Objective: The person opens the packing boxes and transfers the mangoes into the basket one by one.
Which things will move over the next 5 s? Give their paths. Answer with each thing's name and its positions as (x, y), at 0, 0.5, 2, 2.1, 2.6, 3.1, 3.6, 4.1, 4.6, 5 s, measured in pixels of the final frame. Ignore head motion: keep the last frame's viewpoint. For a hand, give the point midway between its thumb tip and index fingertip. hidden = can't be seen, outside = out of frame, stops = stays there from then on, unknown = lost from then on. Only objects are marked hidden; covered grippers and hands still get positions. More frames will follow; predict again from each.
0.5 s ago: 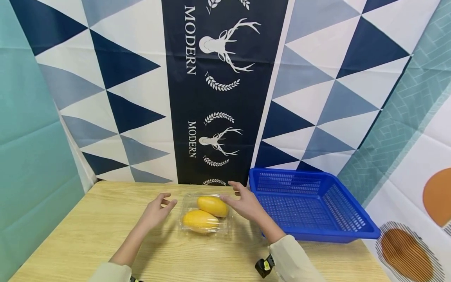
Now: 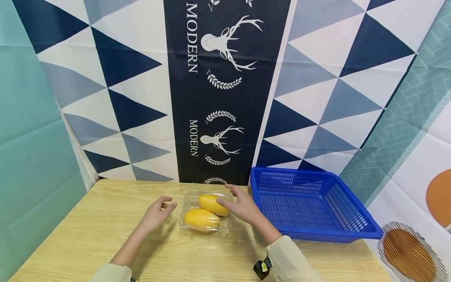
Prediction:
left hand: (181, 202) (181, 210) (188, 223) stops
right hand: (228, 192) (222, 196) (198, 211) (196, 213) stops

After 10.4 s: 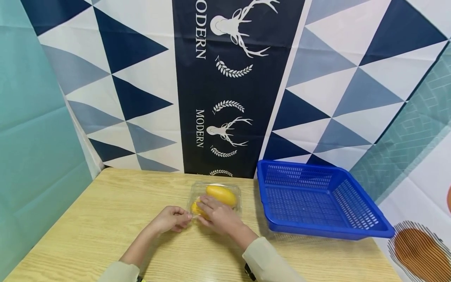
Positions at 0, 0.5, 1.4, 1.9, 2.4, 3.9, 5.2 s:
clear plastic clamshell box: (215, 203) (215, 203) (209, 200) stops
right hand: (205, 210) (224, 210) (230, 207) (230, 207) (232, 206) stops

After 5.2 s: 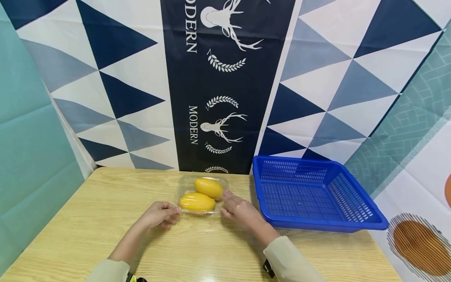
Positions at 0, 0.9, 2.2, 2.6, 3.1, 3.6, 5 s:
left hand: (186, 210) (187, 211) (186, 213) (184, 215) (184, 216) (184, 217) (184, 220)
right hand: (229, 203) (231, 192) (231, 180) (231, 178) (232, 174) (233, 168) (235, 174)

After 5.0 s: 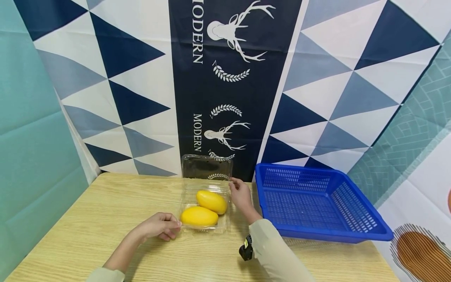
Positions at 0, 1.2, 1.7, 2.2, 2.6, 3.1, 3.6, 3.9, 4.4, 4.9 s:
right hand: (238, 181) (240, 188) (238, 189) (238, 190) (238, 193) (238, 195) (238, 194) (241, 194) (235, 189) (227, 191)

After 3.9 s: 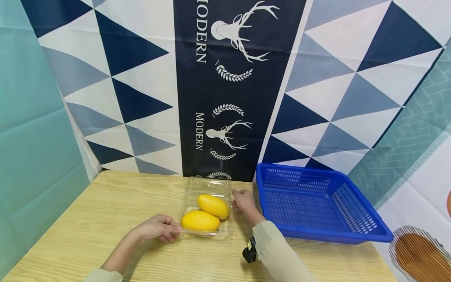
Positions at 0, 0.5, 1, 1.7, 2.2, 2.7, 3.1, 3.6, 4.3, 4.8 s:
right hand: (241, 193) (236, 188) (228, 189) (224, 195) (223, 197) (220, 202) (219, 204) stops

